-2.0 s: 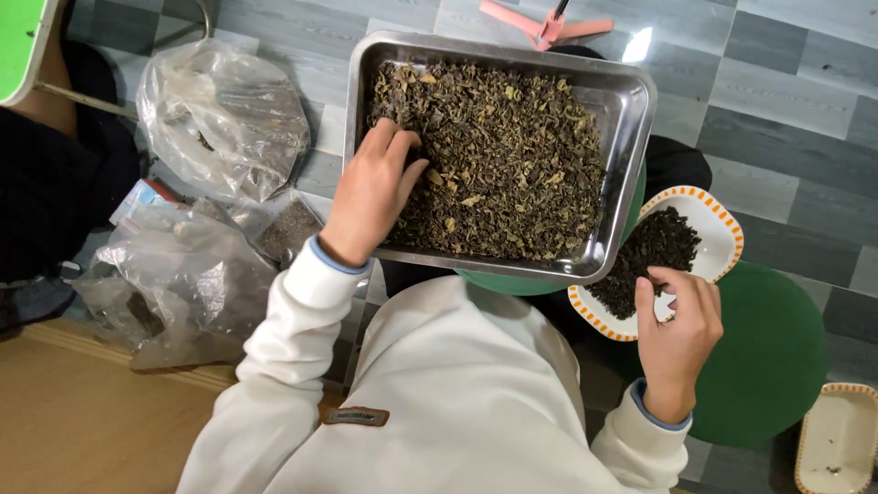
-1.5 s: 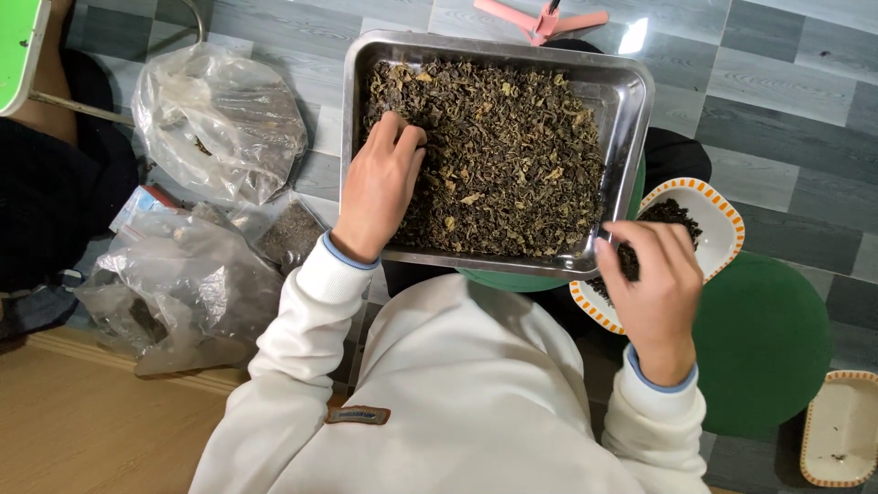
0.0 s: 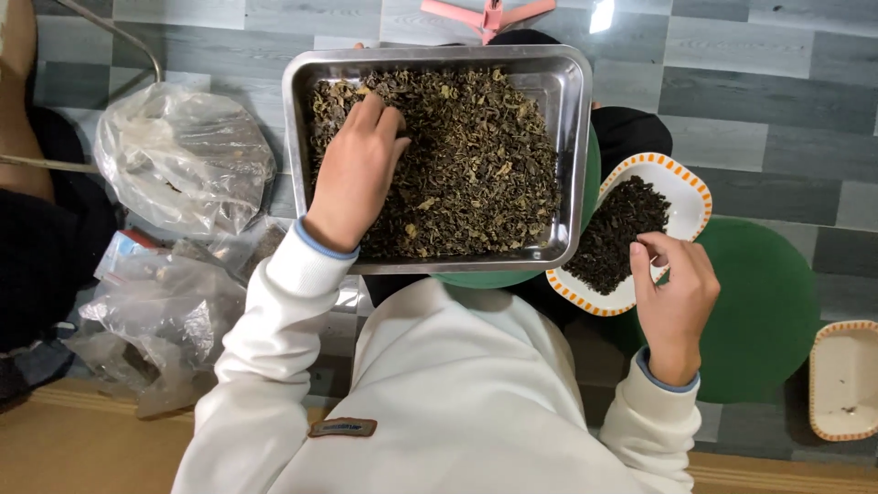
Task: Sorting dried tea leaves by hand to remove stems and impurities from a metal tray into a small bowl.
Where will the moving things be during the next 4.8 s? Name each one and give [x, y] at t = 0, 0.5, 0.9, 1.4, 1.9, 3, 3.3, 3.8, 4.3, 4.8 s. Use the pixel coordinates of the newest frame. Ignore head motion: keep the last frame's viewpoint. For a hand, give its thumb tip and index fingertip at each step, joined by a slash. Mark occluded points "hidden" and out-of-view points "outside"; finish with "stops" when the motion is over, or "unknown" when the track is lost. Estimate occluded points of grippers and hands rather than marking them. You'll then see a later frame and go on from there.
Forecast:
small dried tea leaf with stem: hidden [400, 174] [385, 179] [376, 184] [377, 191] hidden hidden hidden hidden hidden
left hand: [404, 145]/[392, 135] [408, 178]/[403, 166] [389, 182]/[382, 169] [381, 190]/[370, 185] [378, 200]/[371, 192] [382, 136]/[381, 115] [381, 129]/[381, 121] [411, 203]/[371, 159] [409, 219]/[395, 186] [381, 187]/[383, 181]
right hand: [640, 242]/[641, 242] [459, 198]/[461, 178] [388, 182]/[383, 166] [384, 181]/[376, 174] [387, 184]/[380, 182] [505, 148]/[506, 151] [449, 138]/[445, 130] unknown

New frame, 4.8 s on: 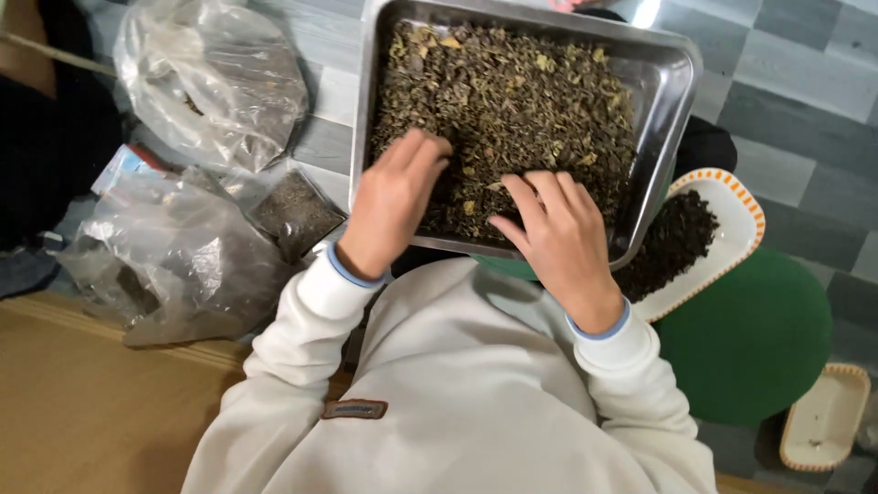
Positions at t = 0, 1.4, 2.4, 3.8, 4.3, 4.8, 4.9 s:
left hand: [446, 160]/[450, 153] [480, 198]/[470, 198] [509, 208]/[502, 208] [562, 226]/[566, 214] [551, 219]/[559, 215] [541, 221]/[547, 216] [535, 218]/[540, 212]
right hand: [491, 214]/[508, 180] [693, 271]/[704, 271] [571, 214]/[582, 215] [561, 222]/[552, 210] [560, 217]/[557, 207] [562, 215]/[553, 218] [564, 211]/[554, 213]

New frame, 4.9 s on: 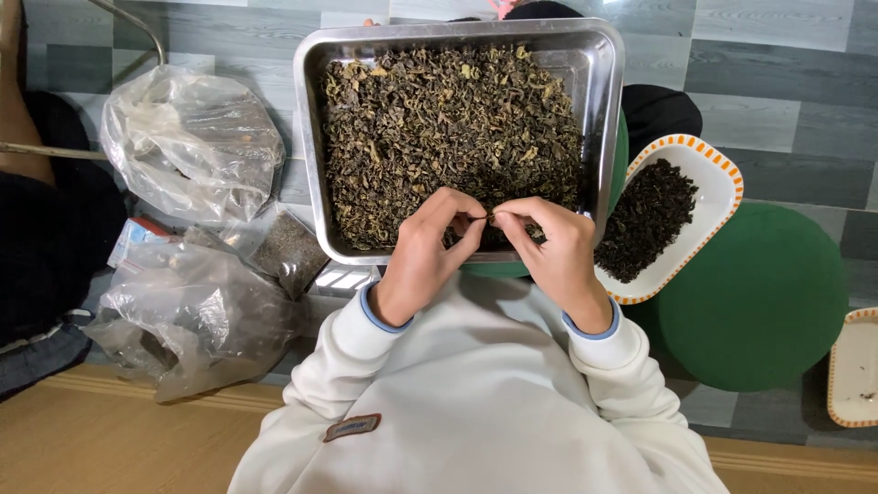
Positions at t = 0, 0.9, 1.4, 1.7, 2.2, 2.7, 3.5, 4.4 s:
left hand: [479, 218]/[481, 212] [518, 226]/[527, 222] [356, 125]/[350, 111] [381, 115]/[372, 95] [386, 121]/[373, 104] [354, 143]/[351, 141] [364, 218]/[363, 215] [379, 213]/[375, 209]
right hand: [505, 206]/[496, 211] [529, 192]/[510, 193] [658, 222]/[647, 227] [656, 211]/[654, 200] [559, 100]/[557, 86] [513, 71]/[506, 59] [382, 93]/[381, 75] [377, 111]/[391, 117]

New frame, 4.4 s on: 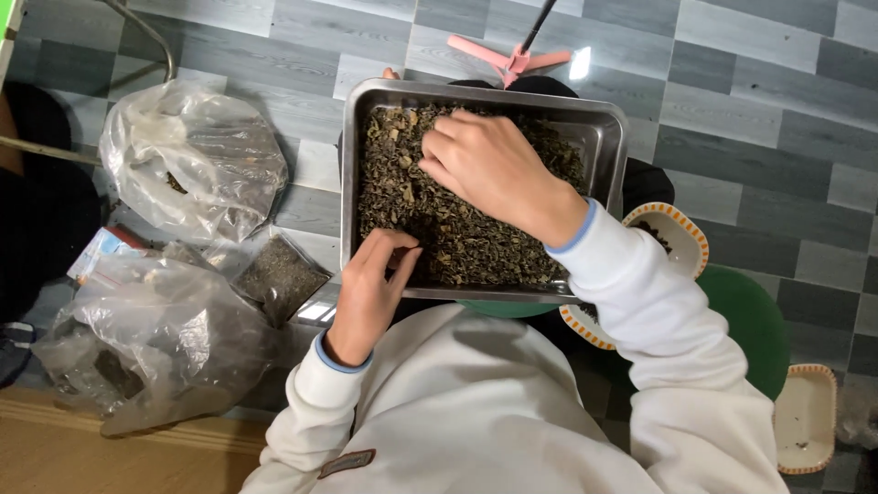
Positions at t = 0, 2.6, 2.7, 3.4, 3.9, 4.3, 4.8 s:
left hand: [415, 247]/[414, 244] [421, 250]/[421, 249] [420, 249]/[420, 248] [422, 249]/[420, 242] [424, 248]/[424, 243] [429, 247]/[429, 242] [422, 214]/[424, 213]

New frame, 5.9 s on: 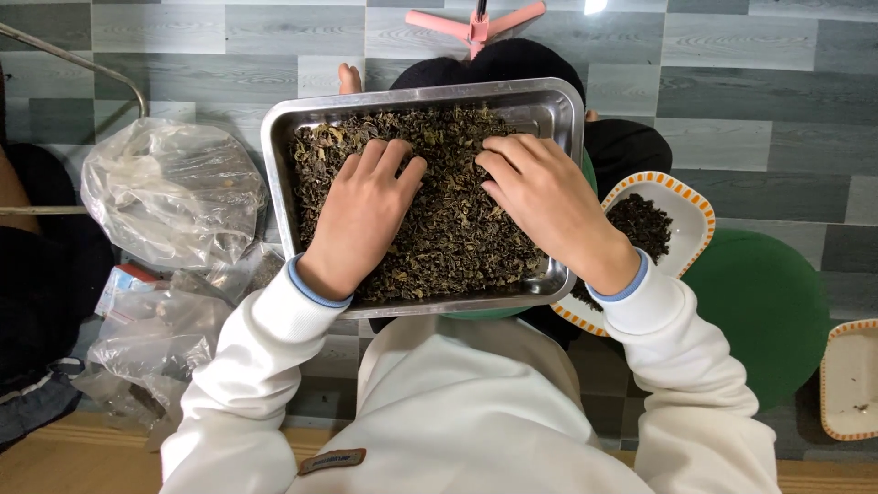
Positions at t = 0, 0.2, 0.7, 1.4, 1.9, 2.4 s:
left hand: [409, 183]/[413, 175] [406, 183]/[414, 177] [402, 167]/[390, 163] [443, 151]/[459, 145] [427, 158]/[448, 147] [485, 255]/[485, 252]
right hand: [488, 186]/[480, 160] [486, 182]/[479, 170] [504, 180]/[498, 166] [583, 243]/[588, 241] [555, 242]/[560, 238] [494, 249]/[489, 250]

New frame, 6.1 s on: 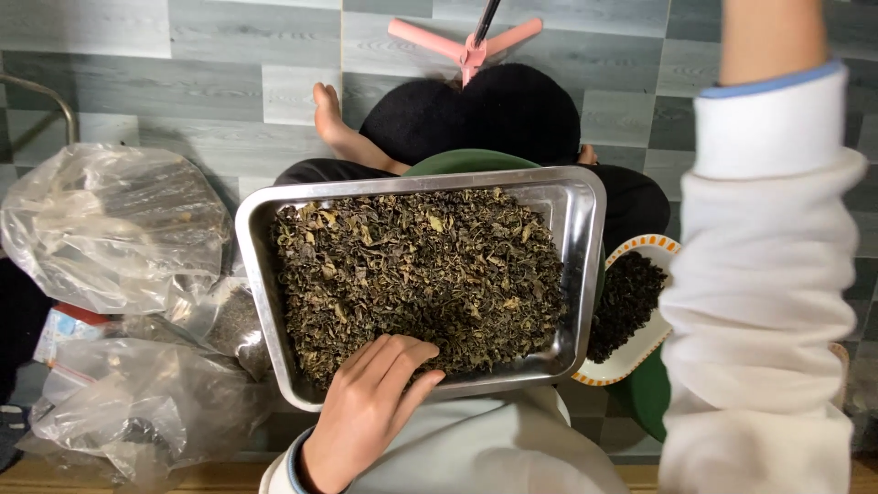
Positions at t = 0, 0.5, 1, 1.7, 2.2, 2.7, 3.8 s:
left hand: [444, 376]/[433, 355] [440, 380]/[431, 358] [403, 353]/[393, 334] [440, 209]/[437, 224] [438, 198]/[444, 218] [395, 214]/[426, 222] [435, 328]/[424, 315]

